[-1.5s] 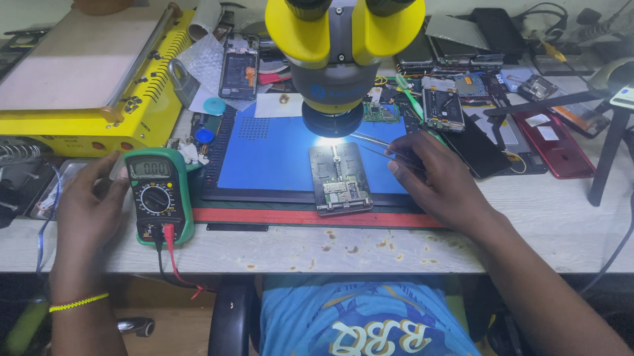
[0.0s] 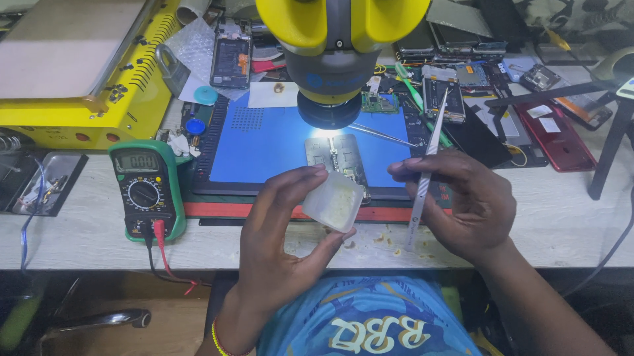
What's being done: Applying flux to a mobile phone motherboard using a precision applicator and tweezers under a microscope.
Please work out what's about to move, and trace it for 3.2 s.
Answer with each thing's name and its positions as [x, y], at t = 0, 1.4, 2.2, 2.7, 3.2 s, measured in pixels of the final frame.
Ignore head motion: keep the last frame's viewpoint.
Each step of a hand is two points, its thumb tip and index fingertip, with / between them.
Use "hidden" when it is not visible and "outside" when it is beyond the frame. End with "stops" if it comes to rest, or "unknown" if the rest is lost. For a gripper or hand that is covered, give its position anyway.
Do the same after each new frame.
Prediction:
small translucent plastic flux container: [333, 202] [334, 209] [295, 162] [61, 161] [97, 192]
metal tweezers: [427, 168] [427, 222] [408, 188] [374, 187] [373, 187]
left hand: [351, 229]/[322, 175] [347, 227]/[326, 183] [310, 179]/[285, 138] [94, 177]/[31, 136] [93, 200]/[58, 164]
right hand: [412, 185]/[412, 166] [395, 224]/[392, 213] [377, 187]/[373, 180] [368, 194]/[360, 177] [366, 194]/[359, 183]

